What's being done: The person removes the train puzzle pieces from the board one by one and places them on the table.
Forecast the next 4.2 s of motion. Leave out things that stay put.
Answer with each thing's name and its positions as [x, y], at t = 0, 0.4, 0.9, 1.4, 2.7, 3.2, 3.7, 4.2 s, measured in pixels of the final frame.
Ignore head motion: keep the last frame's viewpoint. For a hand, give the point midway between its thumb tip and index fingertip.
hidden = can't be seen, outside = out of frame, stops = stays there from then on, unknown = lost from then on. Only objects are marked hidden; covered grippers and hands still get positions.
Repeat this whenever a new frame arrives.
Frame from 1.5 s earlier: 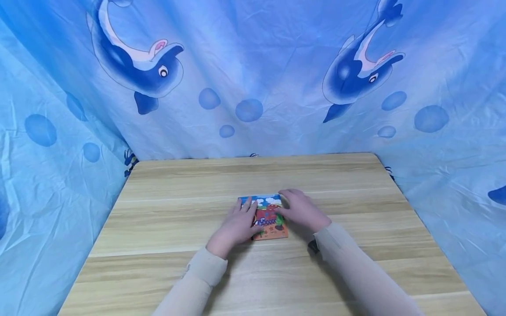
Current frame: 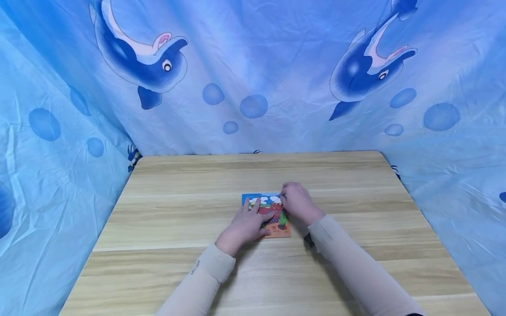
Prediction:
puzzle piece with white cloud and red cargo: [277, 202] [276, 201] [276, 200] [288, 198] [335, 196] [336, 198] [336, 198] hidden
right hand: [276, 198] [276, 197] [274, 197] [285, 194] [333, 195] [334, 197] [336, 199] [326, 192]

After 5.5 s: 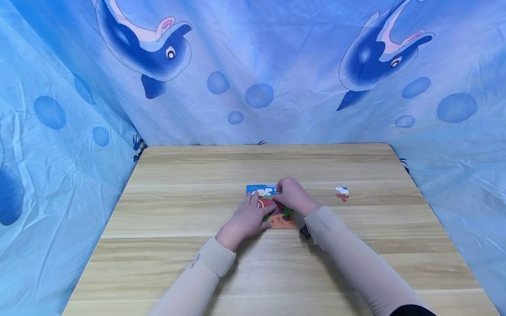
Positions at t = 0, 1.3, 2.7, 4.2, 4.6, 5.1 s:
puzzle piece with blue sky and clouds: [269, 192] [273, 188] [324, 190] stops
right hand: [270, 197] [276, 188] [327, 190] [326, 189] [310, 190] [273, 194]

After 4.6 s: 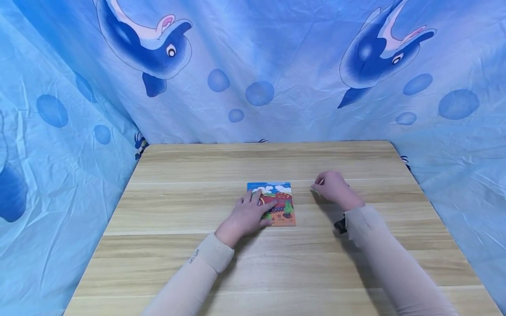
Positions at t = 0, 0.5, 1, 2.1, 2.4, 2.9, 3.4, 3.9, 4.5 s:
corner puzzle piece with cloud and yellow patch: [256, 190] [256, 190] [255, 191] [255, 189] [260, 187] [285, 182] [301, 187] stops
left hand: [271, 213] [272, 222] stops
right hand: [310, 188] [274, 192] [255, 196] [253, 187] [258, 186] [282, 180] [299, 186] stops

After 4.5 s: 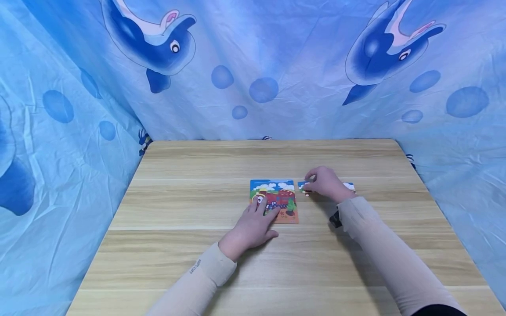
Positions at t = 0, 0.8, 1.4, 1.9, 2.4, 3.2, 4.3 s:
red and green puzzle piece: [288, 201] [288, 201] [287, 200] [288, 201] [287, 200] [289, 197] [339, 205]
right hand: [301, 185] [296, 186] [283, 204] [284, 203] [285, 202] [286, 197] [339, 200]

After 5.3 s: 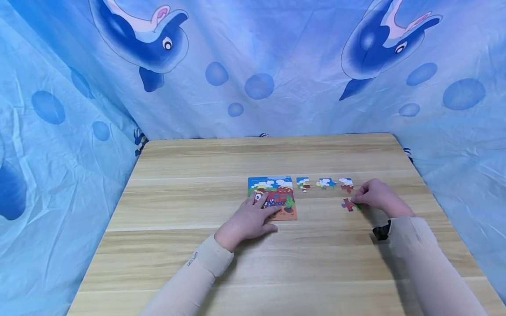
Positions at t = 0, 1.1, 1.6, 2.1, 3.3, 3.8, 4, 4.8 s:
red puzzle piece with blue train wheels: [271, 198] [271, 198] [271, 198] [271, 198] [271, 198] [271, 199] [271, 199] [281, 195]

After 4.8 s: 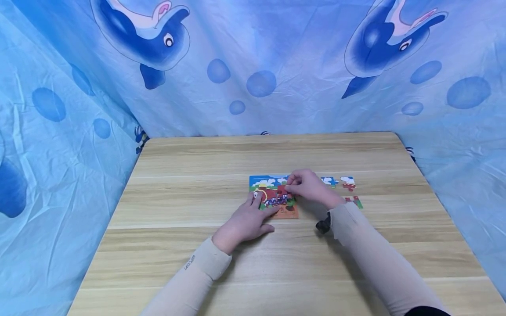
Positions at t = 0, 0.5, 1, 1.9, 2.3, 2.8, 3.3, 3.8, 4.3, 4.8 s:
red puzzle piece with blue train wheels: [283, 194] [313, 200] [332, 204] stops
right hand: [282, 189] [312, 194] [331, 199] [331, 198] [327, 194] [288, 194] [264, 195] stops

